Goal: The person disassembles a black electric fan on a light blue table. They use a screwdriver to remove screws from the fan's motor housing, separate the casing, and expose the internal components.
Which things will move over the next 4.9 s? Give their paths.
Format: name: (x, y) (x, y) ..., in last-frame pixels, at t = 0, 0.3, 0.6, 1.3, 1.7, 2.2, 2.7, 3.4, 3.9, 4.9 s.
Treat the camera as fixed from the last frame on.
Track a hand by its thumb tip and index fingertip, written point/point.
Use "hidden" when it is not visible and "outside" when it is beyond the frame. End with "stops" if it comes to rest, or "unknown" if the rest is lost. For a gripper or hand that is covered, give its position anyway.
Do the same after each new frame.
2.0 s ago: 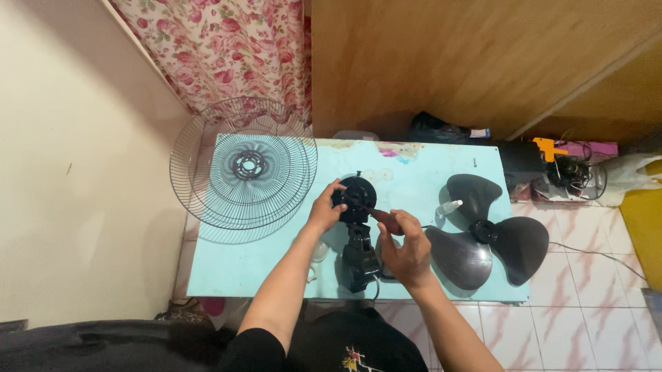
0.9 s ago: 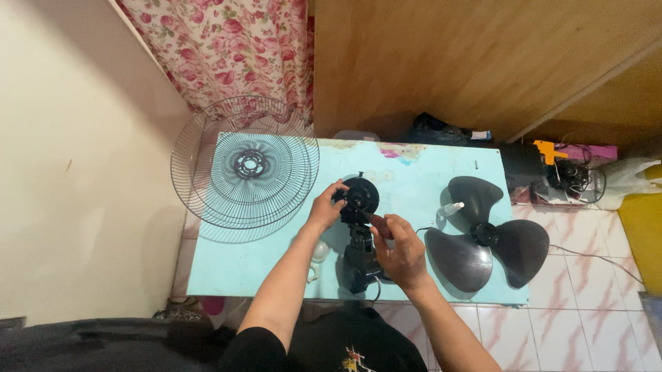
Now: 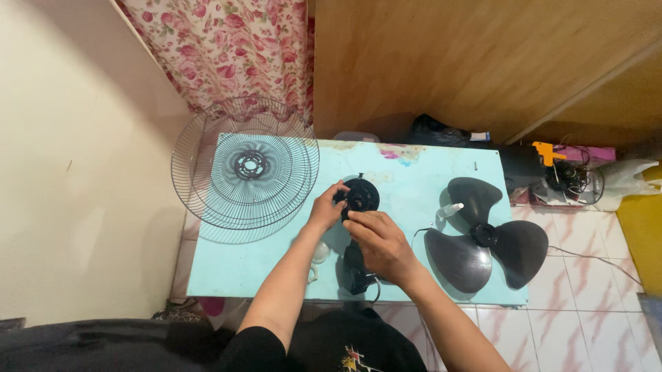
red-handled screwdriver: (360, 218) (363, 217) (362, 208) (365, 209) (366, 209) (366, 207) (365, 206) (366, 204) (367, 205) (368, 198)
right hand: (355, 236)/(352, 221) (354, 231)/(360, 219) (375, 229)/(367, 216) (371, 221)/(364, 209) (373, 217)/(371, 208) (361, 218)/(367, 204) (364, 214)/(367, 197) (369, 213)/(371, 201) (363, 213)/(369, 204) (366, 202)/(366, 184)

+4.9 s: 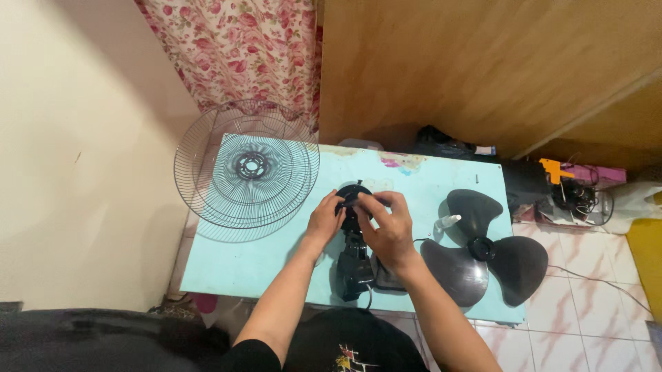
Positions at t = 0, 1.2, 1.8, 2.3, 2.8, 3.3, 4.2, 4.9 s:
red-handled screwdriver: (361, 206) (401, 194) (401, 164) stops
right hand: (360, 210)/(360, 192) (383, 226)/(388, 222) (366, 203)/(367, 193) (369, 199)/(369, 191) (366, 198)/(367, 190) (367, 202)/(368, 192) (354, 224)/(359, 225) (357, 220)/(365, 224)

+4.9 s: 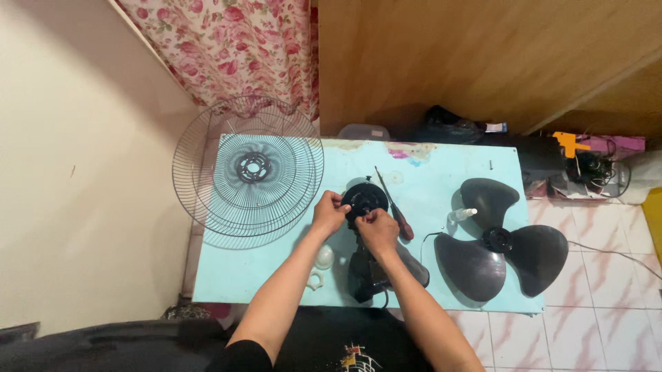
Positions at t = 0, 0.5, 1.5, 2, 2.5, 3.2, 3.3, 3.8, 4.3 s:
red-handled screwdriver: (395, 208) (395, 208) (395, 208) (395, 208) (395, 208) (412, 210) (413, 204) (428, 193) (414, 203)
left hand: (349, 205)/(339, 199) (348, 210)/(337, 201) (304, 292)/(301, 285) (304, 237)/(303, 238) (309, 234)/(304, 235) (370, 220)/(364, 219) (360, 222)/(354, 220) (339, 241)/(335, 241) (316, 237)/(314, 238)
right hand: (361, 217)/(370, 220) (355, 226)/(361, 229) (315, 249)/(316, 245) (315, 243)/(317, 239) (323, 239)/(325, 235) (384, 227)/(381, 221) (380, 224)/(377, 219) (408, 209)/(410, 211) (327, 239)/(331, 238)

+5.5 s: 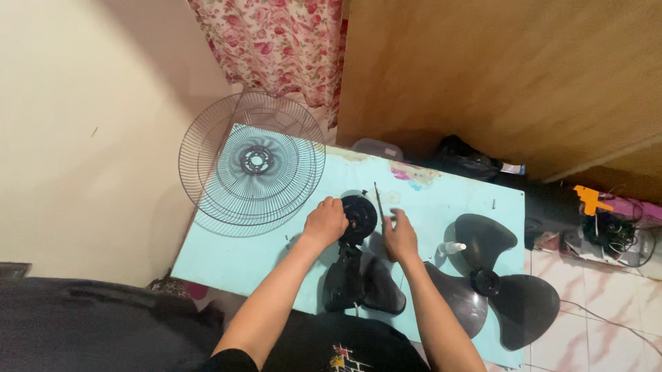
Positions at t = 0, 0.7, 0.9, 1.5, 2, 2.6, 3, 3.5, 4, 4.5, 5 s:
red-handled screwdriver: (381, 207) (398, 252) (369, 257) (357, 253) (351, 252) (334, 242) (331, 243) (322, 241) (318, 244) (305, 256) (372, 251)
right hand: (385, 217)/(392, 210) (403, 259)/(414, 253) (370, 257)/(379, 251) (363, 253)/(371, 249) (358, 255)/(368, 249) (356, 248)/(348, 234) (342, 246)/(346, 233) (345, 236)/(346, 225) (345, 231)/(351, 227) (341, 233)/(347, 220) (410, 232)/(430, 230)

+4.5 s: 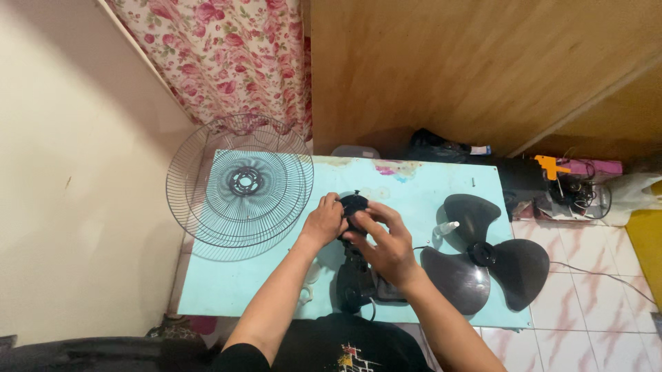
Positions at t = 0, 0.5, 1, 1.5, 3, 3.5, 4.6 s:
red-handled screwdriver: (358, 219) (411, 206) (396, 218) (377, 192) stops
right hand: (352, 229)/(357, 213) (415, 215)/(433, 209) (389, 243)/(394, 238) (381, 214)/(385, 215) (369, 210)/(370, 198) stops

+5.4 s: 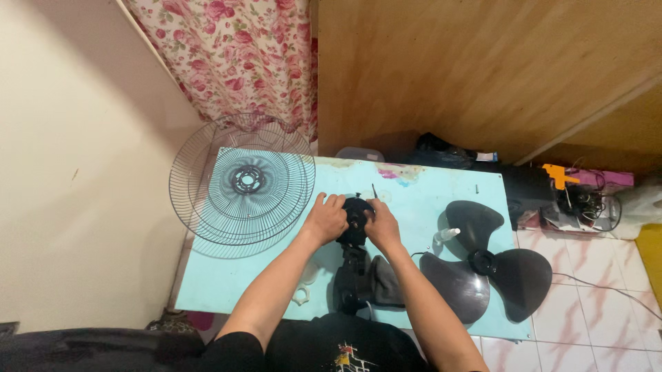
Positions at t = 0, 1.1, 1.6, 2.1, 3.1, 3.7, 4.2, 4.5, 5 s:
black fan motor housing: (356, 219) (352, 220) (353, 220) (351, 221) (371, 199) (367, 229) (353, 236) stops
left hand: (345, 223)/(338, 218) (341, 222)/(337, 223) (300, 256)/(297, 254) (337, 215)/(328, 209) (371, 220)/(345, 187) (358, 233)/(355, 218) (339, 234)/(336, 217) (348, 242)/(339, 224) (343, 241)/(342, 233)
right hand: (367, 212)/(369, 201) (365, 215)/(367, 204) (368, 216)/(370, 201) (365, 223)/(371, 208) (371, 228)/(374, 210) (371, 239)/(374, 216) (356, 239)/(360, 219) stops

